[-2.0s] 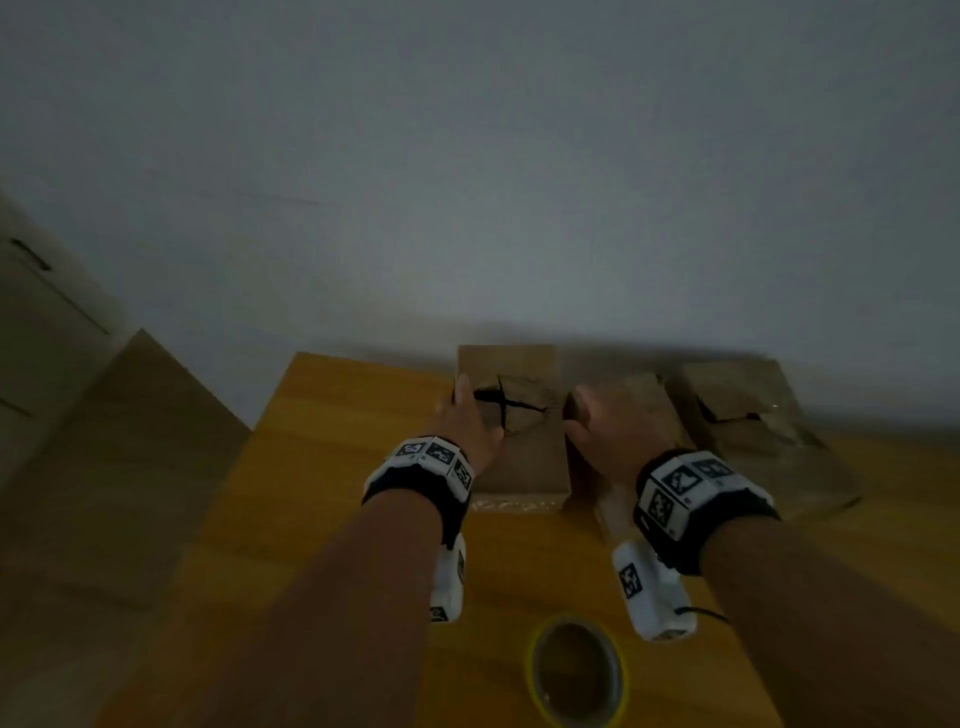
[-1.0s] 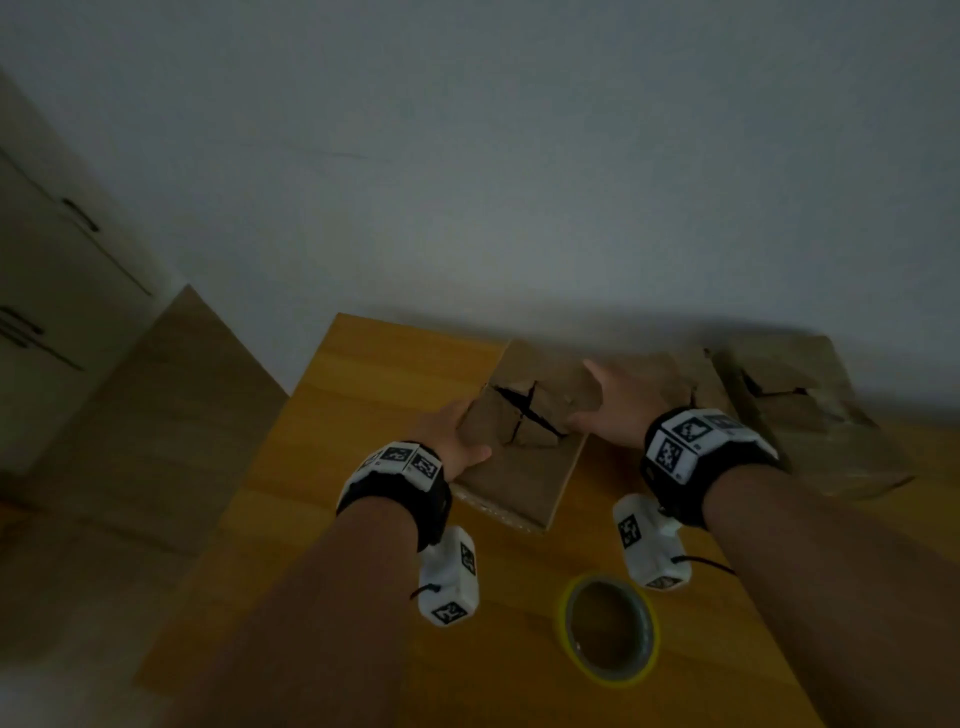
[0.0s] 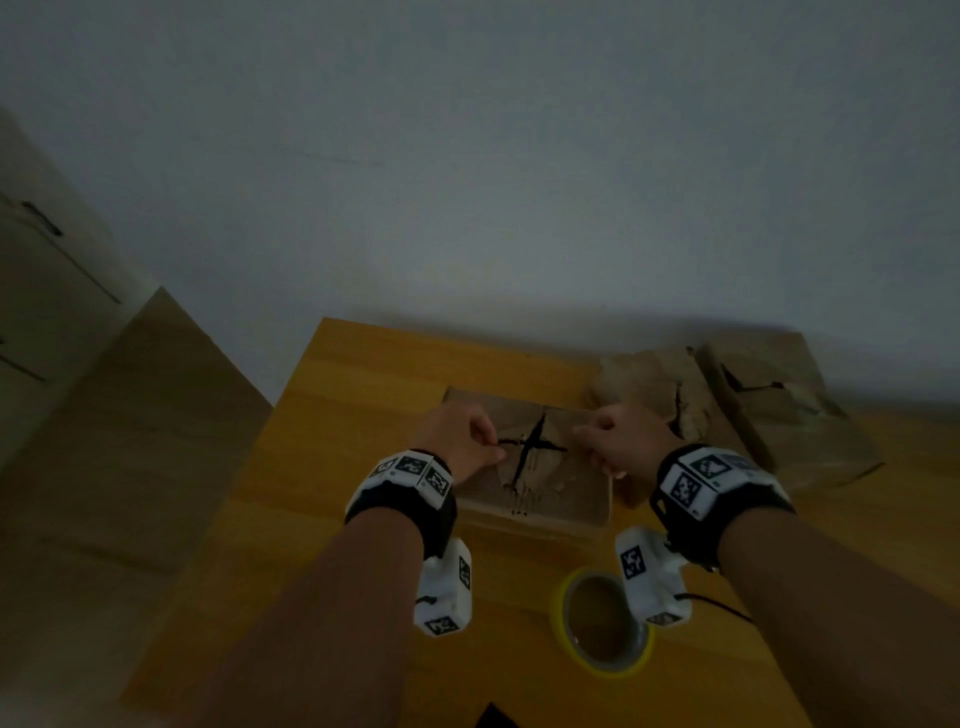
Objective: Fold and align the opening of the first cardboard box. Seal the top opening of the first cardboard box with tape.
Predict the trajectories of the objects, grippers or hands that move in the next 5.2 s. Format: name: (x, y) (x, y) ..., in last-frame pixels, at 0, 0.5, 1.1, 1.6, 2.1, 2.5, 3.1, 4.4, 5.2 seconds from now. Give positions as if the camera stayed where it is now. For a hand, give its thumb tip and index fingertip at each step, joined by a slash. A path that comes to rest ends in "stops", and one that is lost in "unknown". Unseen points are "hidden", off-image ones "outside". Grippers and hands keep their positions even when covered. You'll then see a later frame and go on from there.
flat cardboard box with cross-shaped tear: (528, 464) (528, 468) (528, 465) (524, 460) (524, 455) (522, 450) (550, 470) stops
yellow tape roll: (600, 621) (600, 621) (600, 621) (600, 621) (604, 620) (618, 607) (642, 452) (562, 395) (589, 371)
left hand: (505, 447)/(494, 444) (514, 453)/(495, 447) (501, 461)/(525, 422) (509, 434)/(516, 433) (482, 435)/(488, 436) (486, 441)/(498, 450) (649, 403)/(621, 429) (546, 369)/(548, 379) (562, 349)/(574, 345)
right hand: (573, 422)/(583, 448) (544, 434)/(594, 448) (540, 464)/(595, 462) (592, 465)/(629, 492) (600, 588)/(604, 574) (639, 568)/(639, 576) (672, 419)/(679, 432) (599, 362)/(584, 352) (599, 388)/(603, 386)

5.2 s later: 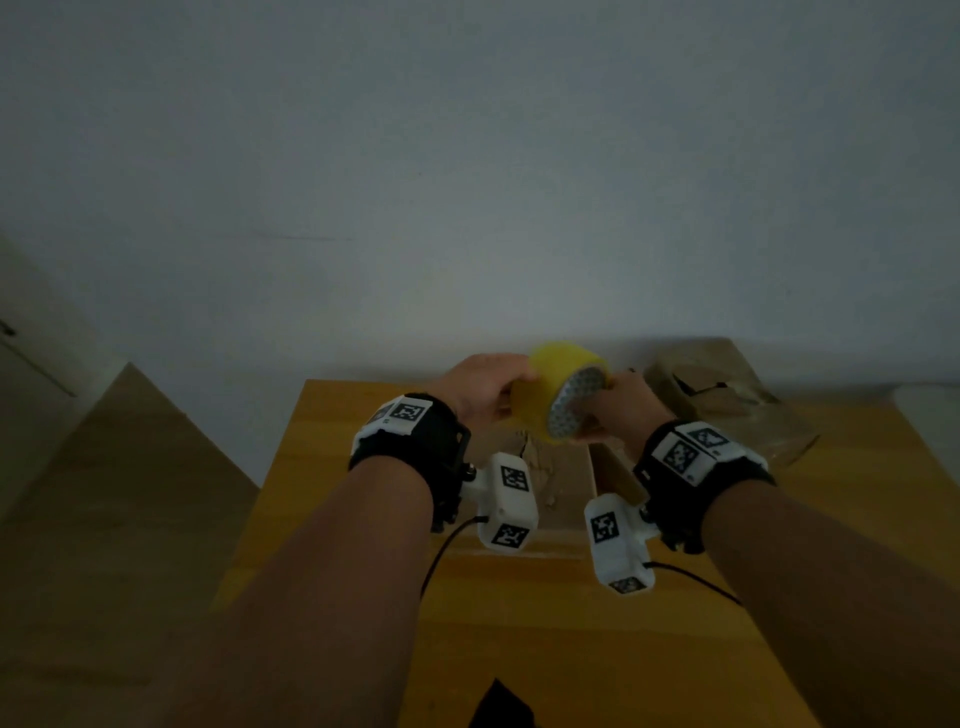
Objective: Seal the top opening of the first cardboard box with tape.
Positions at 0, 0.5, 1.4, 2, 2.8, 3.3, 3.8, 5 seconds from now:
yellow tape roll: (559, 392) (547, 415) (560, 408) (537, 418) (548, 422) (529, 399) (521, 401) (520, 403)
left hand: (535, 375)/(543, 371) (551, 377)/(543, 383) (562, 379)/(545, 387) (544, 383)/(533, 394) (529, 389)/(540, 392) (495, 400)/(532, 377) (506, 368)/(517, 372) (516, 371)/(523, 376)
right hand: (570, 406)/(574, 405) (573, 396)/(582, 420) (571, 411)/(571, 423) (563, 418)/(565, 402) (579, 398)/(570, 377) (562, 385)/(557, 364) (549, 383)/(548, 364) (554, 390)/(552, 368)

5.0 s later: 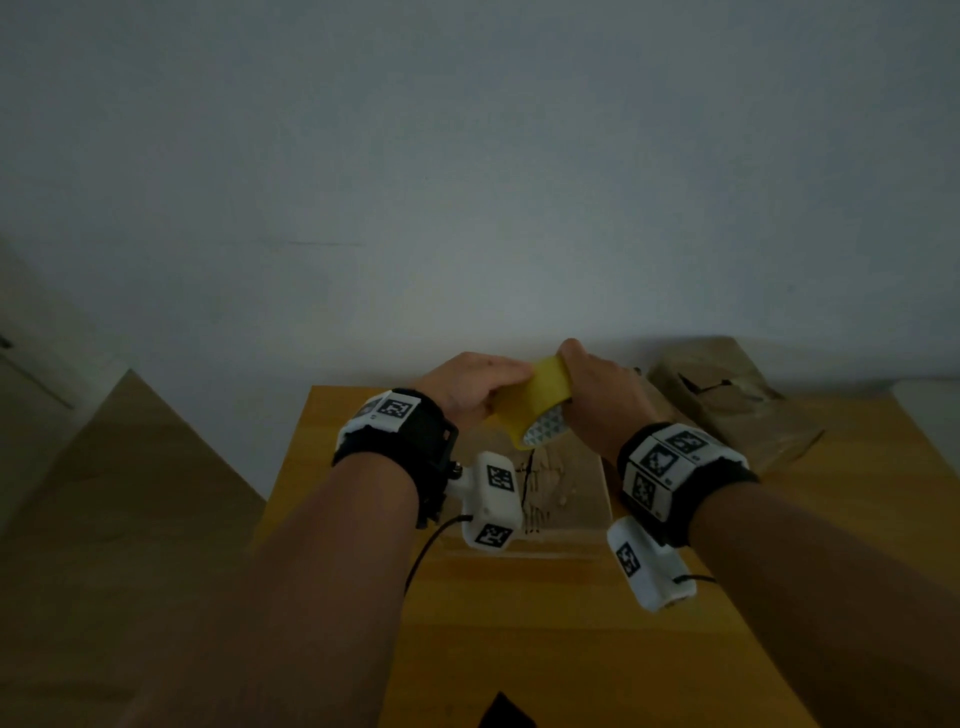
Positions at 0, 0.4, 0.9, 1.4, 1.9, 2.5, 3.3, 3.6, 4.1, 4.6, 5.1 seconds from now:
yellow tape roll: (534, 402) (530, 401) (536, 407) (567, 419) (608, 433) (601, 437) (591, 434) (588, 437) (583, 441) (595, 434) (584, 430)
left hand: (528, 371)/(534, 376) (526, 372)/(547, 373) (530, 376)/(535, 384) (536, 360)/(551, 361) (552, 373)/(553, 386) (559, 390)/(551, 397) (552, 383)/(551, 388) (562, 389)/(552, 389) (558, 382)/(565, 388) (548, 394)/(560, 400) (551, 376)/(535, 372)
right hand: (565, 390)/(563, 368) (561, 386)/(561, 367) (571, 396)/(567, 374) (596, 390)/(592, 393) (613, 398)/(623, 397) (606, 399)/(611, 407) (597, 397)/(608, 410) (595, 402)/(611, 417) (596, 407)/(616, 421) (604, 419)/(623, 424) (582, 416)/(601, 437)

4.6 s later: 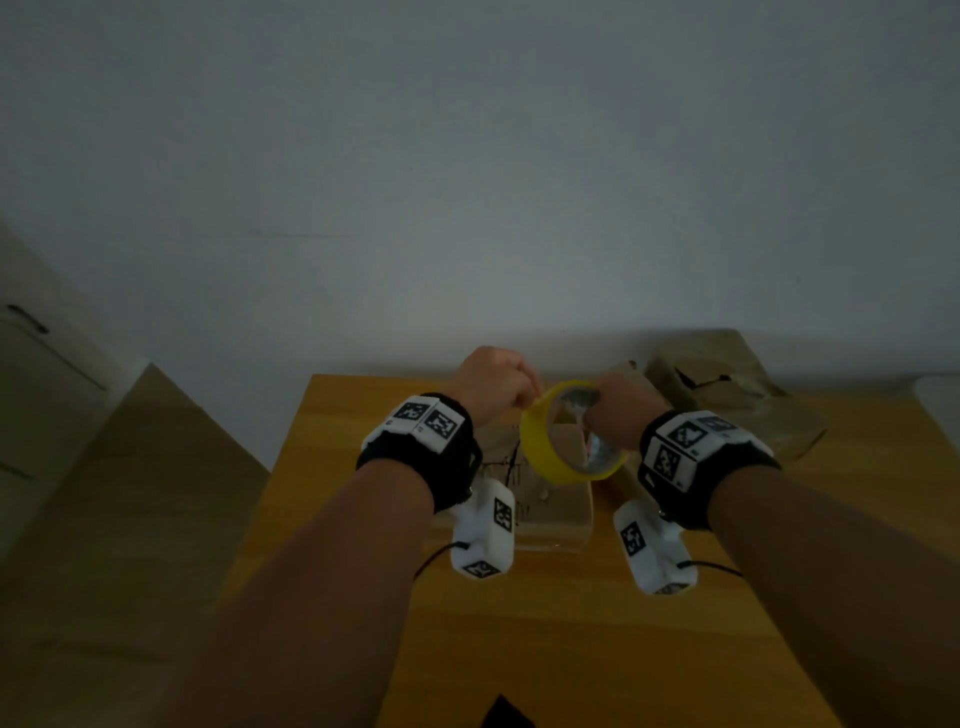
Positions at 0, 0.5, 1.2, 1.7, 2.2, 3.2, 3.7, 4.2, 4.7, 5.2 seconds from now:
flat cardboard box with cross-shaped tear: (521, 488) (521, 488) (521, 488) (521, 488) (521, 488) (521, 488) (506, 487) (507, 484) (512, 489) (500, 528)
yellow tape roll: (573, 431) (563, 426) (548, 425) (548, 442) (532, 449) (521, 450) (541, 448) (577, 455) (566, 456) (520, 421)
left hand: (525, 390)/(535, 396) (529, 371)/(511, 367) (468, 430)/(468, 436) (466, 457)/(450, 462) (468, 445)/(460, 460) (456, 437)/(455, 442) (497, 458)/(486, 464) (532, 454)/(494, 471) (543, 473)/(520, 409) (509, 475)/(463, 476)
right hand: (588, 414)/(604, 421) (562, 412)/(583, 433) (567, 443)/(573, 416) (552, 445)/(568, 432) (534, 450)/(557, 445) (519, 466)/(547, 454) (550, 461)/(544, 424) (581, 457)/(583, 438) (558, 478)/(585, 446) (561, 407)/(567, 367)

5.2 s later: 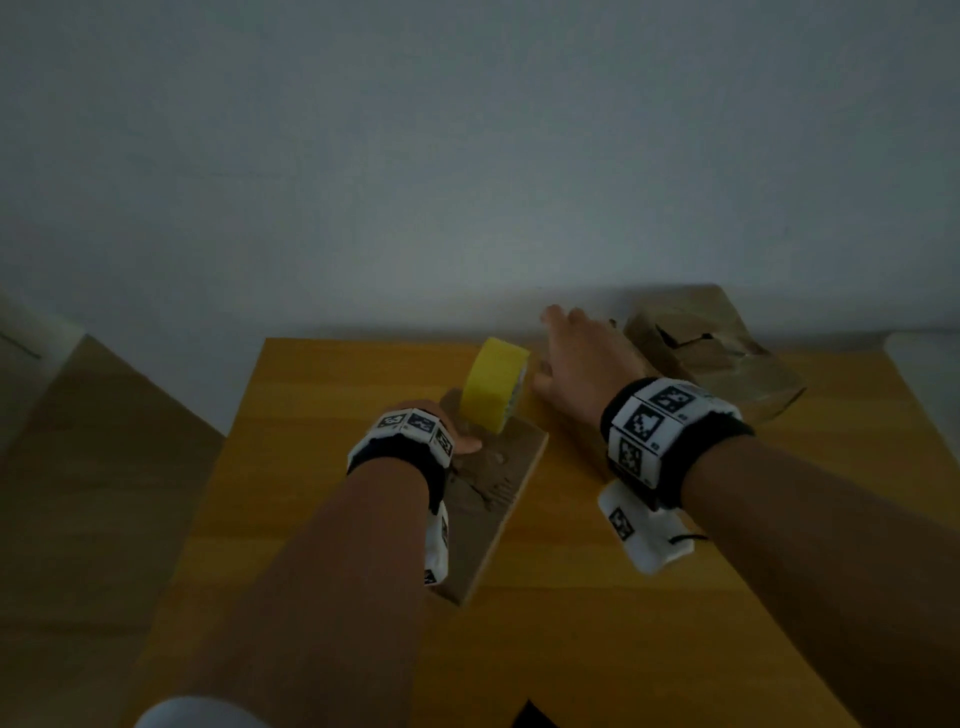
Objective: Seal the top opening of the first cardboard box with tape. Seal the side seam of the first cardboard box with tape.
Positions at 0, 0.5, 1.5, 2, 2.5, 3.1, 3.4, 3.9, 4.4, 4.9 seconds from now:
flat cardboard box with cross-shaped tear: (474, 497) (493, 499) (548, 512) stops
yellow tape roll: (495, 386) (508, 389) (492, 388) (503, 395) (513, 401) (510, 389) (508, 384) (510, 385) (515, 391) (514, 394)
black and yellow utility knife: hidden hidden hidden hidden (768, 507) (691, 470) (657, 452) (576, 452) (588, 448) (626, 457)
left hand: (483, 443)/(435, 444) (489, 445)/(468, 368) (496, 446)/(488, 406) (524, 452)/(497, 405) (539, 450)/(524, 424) (527, 440)/(511, 433) (520, 433)/(508, 435) (501, 430)/(497, 445) (496, 438)/(500, 451) (521, 443)/(513, 450)
right hand: (539, 371)/(546, 327) (501, 451)/(510, 411) (601, 422)/(625, 437) (771, 526)/(785, 496) (756, 517)/(772, 525) (711, 494)/(670, 478) (661, 457)/(650, 464) (579, 455)/(555, 435) (597, 446)/(569, 430) (629, 452)/(647, 465)

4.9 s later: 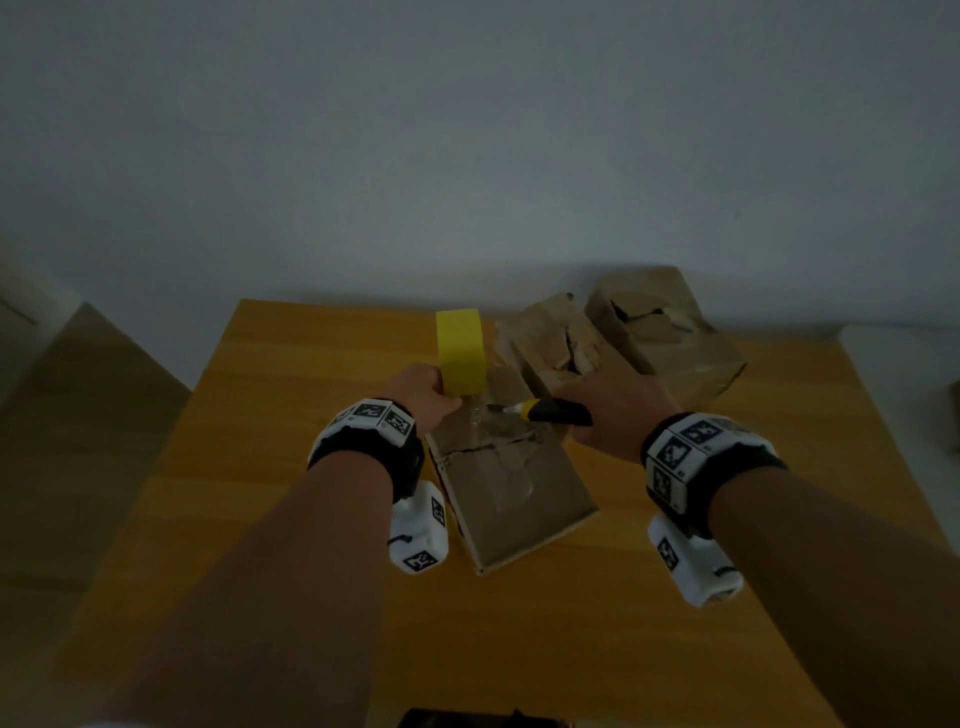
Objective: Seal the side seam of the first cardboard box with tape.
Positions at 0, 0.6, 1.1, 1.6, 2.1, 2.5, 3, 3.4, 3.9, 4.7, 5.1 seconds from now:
flat cardboard box with cross-shaped tear: (504, 468) (504, 468) (504, 468) (504, 468) (504, 468) (511, 468) (516, 455) (466, 464) (435, 450) (435, 450) (431, 443)
yellow tape roll: (461, 351) (459, 352) (437, 342) (475, 309) (462, 327) (425, 322) (424, 310) (429, 314) (423, 333) (464, 323) (435, 293)
black and yellow utility knife: (558, 411) (540, 410) (562, 388) (639, 428) (620, 487) stops
left hand: (464, 397)/(457, 406) (459, 397)/(448, 401) (459, 381)/(455, 377) (479, 367)/(471, 345) (458, 381)/(451, 357) (422, 378)/(424, 356) (411, 366)/(420, 343) (401, 370)/(418, 346) (372, 375)/(400, 357) (417, 353)/(415, 351) (393, 337)/(385, 325)
right hand: (562, 408)/(578, 421) (535, 404)/(546, 405) (559, 393)/(578, 396) (642, 450)/(657, 443) (626, 434)/(651, 448) (490, 421)/(480, 431) (532, 402)/(567, 375) (513, 461)/(530, 426) (426, 342)/(427, 273) (492, 317)/(487, 286) (476, 424)/(539, 402)

